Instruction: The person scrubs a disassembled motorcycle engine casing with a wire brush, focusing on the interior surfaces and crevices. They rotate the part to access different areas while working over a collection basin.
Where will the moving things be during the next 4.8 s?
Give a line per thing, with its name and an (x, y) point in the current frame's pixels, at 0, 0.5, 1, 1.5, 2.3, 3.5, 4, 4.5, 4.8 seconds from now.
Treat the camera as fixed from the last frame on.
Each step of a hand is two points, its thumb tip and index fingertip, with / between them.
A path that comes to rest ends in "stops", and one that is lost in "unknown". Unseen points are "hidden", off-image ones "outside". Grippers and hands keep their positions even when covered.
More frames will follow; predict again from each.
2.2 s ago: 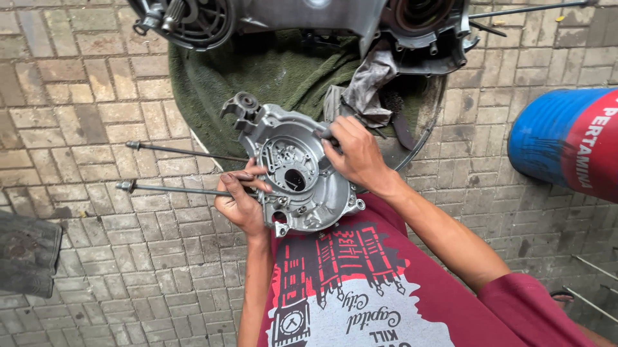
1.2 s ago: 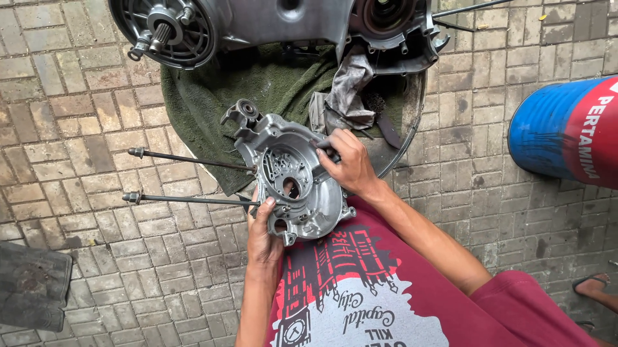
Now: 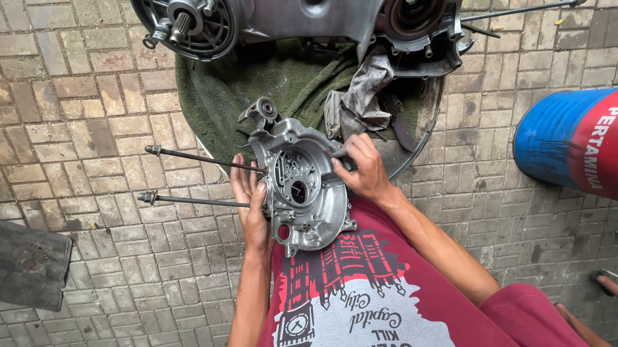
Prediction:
silver engine casing half with two long studs: (300, 185) (309, 185) (313, 181) (314, 172) (314, 178) (320, 173) (316, 180) stops
small dark gray scrubbing tool: (341, 154) (341, 149) (343, 147) (339, 135) (345, 147) (348, 141) (336, 138) (326, 136) (330, 137)
left hand: (260, 184)/(235, 159) (278, 187)/(267, 172) (284, 181)/(275, 169) (283, 171)/(274, 155) (286, 172)/(277, 160) (292, 168)/(279, 154) (288, 175)/(274, 159) (278, 177)/(263, 161) (279, 173)/(264, 157)
right hand: (333, 158)/(336, 158) (334, 154)/(336, 153) (336, 151)/(339, 152) (329, 137)/(336, 137) (340, 151)/(341, 148) (340, 146)/(342, 144) (333, 141)/(333, 141) (321, 138)/(320, 135) (327, 143)/(331, 140)

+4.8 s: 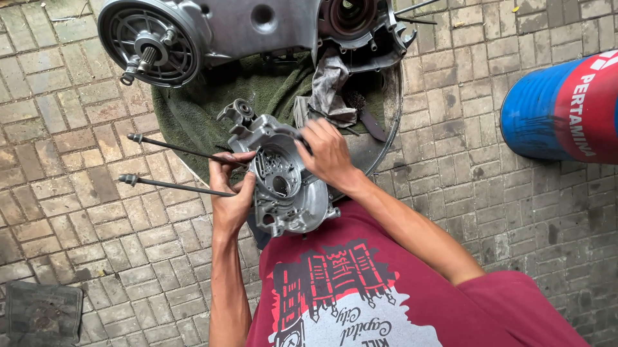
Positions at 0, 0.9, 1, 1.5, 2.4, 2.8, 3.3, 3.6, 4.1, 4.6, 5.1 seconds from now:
silver engine casing half with two long studs: (284, 176) (294, 161) (297, 160) (303, 168) (292, 166) (285, 171) (277, 179) (274, 178) (278, 170) (281, 163) (281, 164)
small dark gray scrubbing tool: (299, 137) (303, 125) (308, 127) (319, 138) (311, 135) (306, 136) (288, 134) (296, 138) (286, 125) (280, 121) (290, 121)
left hand: (252, 174)/(235, 160) (273, 162)/(254, 148) (271, 160)/(254, 147) (277, 164)/(261, 151) (263, 167)/(243, 154) (255, 170)/(235, 158) (247, 175)/(230, 162) (241, 174)/(222, 159) (245, 165)/(228, 149) (248, 160)/(231, 144) (247, 158)/(228, 143)
right hand: (298, 143)/(300, 140) (304, 133)/(308, 128) (309, 136)/(312, 131) (320, 147)/(325, 144) (309, 141)/(314, 138) (302, 143)/(308, 141) (285, 140)/(286, 137) (292, 146)/(296, 141) (282, 131)/(281, 127) (275, 125)/(275, 121) (287, 128)/(286, 124)

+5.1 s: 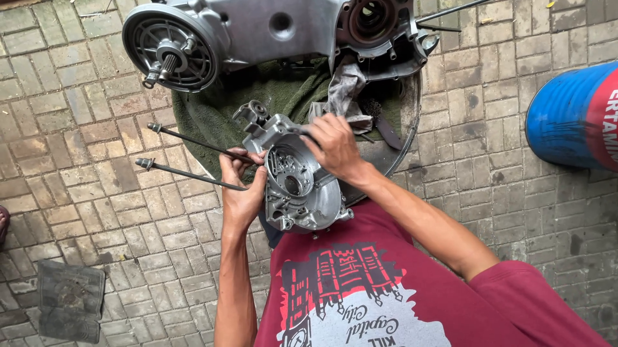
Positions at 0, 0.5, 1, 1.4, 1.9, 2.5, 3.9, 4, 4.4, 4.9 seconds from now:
small dark gray scrubbing tool: (305, 131) (316, 134) (306, 129) (306, 130) (293, 137) (311, 147) (342, 152) (355, 157) (354, 171) (305, 128)
left hand: (262, 168)/(244, 152) (273, 166)/(256, 149) (279, 168)/(258, 152) (276, 169)/(257, 152) (264, 174)/(248, 158) (260, 178)/(242, 161) (276, 166)/(258, 146) (269, 164)/(255, 142) (254, 168)/(240, 147) (252, 163)/(237, 143)
right hand: (302, 137)/(301, 133) (312, 140)/(313, 136) (302, 134)/(303, 130) (303, 134)/(301, 130) (291, 140)/(290, 137) (307, 150)/(308, 146) (334, 159)/(336, 155) (348, 161)/(345, 159) (341, 170)/(341, 167) (301, 138)/(306, 134)

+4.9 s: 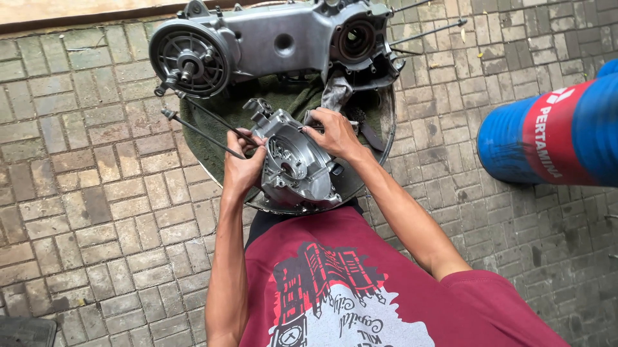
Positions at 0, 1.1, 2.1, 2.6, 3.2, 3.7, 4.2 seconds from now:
right hand: (305, 129)/(309, 126) (305, 130)/(316, 132) (299, 122)/(303, 117) (303, 125)/(310, 126) (306, 130)/(312, 130) (302, 123)/(303, 118) (298, 125)/(297, 117)

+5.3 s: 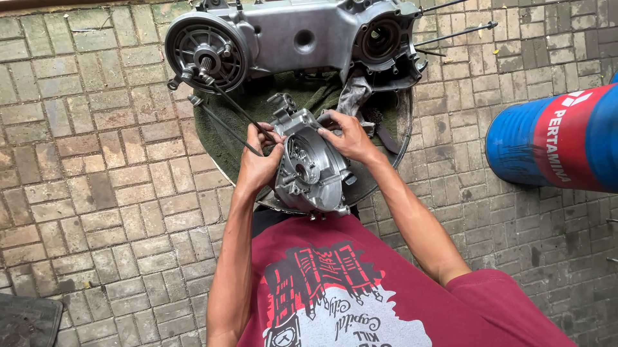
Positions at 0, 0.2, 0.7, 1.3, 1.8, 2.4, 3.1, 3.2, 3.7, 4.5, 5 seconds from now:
small dark gray scrubbing tool: (323, 119) (322, 118) (320, 117) (324, 119) (328, 119) (327, 119) (343, 131) (343, 127) (344, 139) (343, 131) (345, 136)
left hand: (281, 146)/(272, 126) (280, 146)/(271, 126) (275, 145)/(266, 127) (281, 146)/(272, 127) (286, 149)/(277, 130) (280, 149)/(270, 130) (282, 155)/(278, 136) (279, 153)/(273, 134) (278, 150)/(268, 135) (288, 154)/(275, 137) (291, 160)/(278, 143)
right hand: (320, 130)/(317, 121) (315, 124)/(315, 120) (316, 130)/(313, 123) (318, 128)/(318, 122) (319, 125)/(320, 123) (320, 133)/(320, 125) (337, 126)/(334, 129) (333, 128)/(333, 128) (333, 147)/(340, 147) (333, 143)/(339, 142) (339, 147)/(342, 139)

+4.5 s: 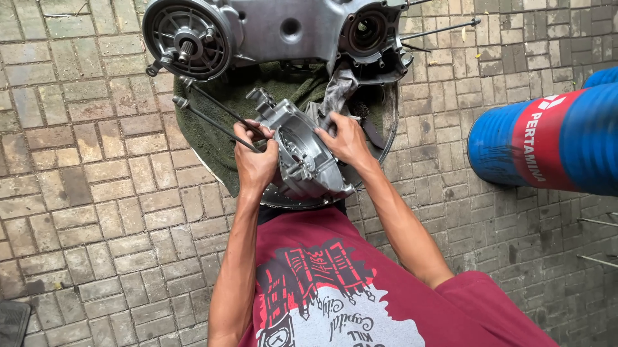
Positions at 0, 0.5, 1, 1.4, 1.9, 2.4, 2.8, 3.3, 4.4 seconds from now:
silver engine casing half with two long studs: (300, 150) (302, 153) (298, 157) (294, 158) (302, 155) (304, 160) (303, 160) (296, 159) (286, 162)
small dark gray scrubbing tool: (327, 122) (330, 127) (337, 125) (341, 141) (331, 130) (334, 137) (333, 136) (326, 134) (336, 154)
left hand: (271, 143)/(258, 125) (274, 149)/(260, 131) (266, 152)/(253, 138) (260, 152)/(247, 136) (276, 151)/(261, 135) (284, 152)/(272, 137) (280, 149)/(268, 134) (265, 144)/(255, 131) (254, 148)/(245, 136)
right hand: (318, 135)/(324, 134) (324, 138)/(327, 131) (327, 129)/(326, 130) (337, 152)/(334, 147) (324, 138)/(323, 130) (324, 143)/(327, 140) (325, 147)/(326, 140) (319, 145)/(323, 144) (333, 163)/(341, 163)

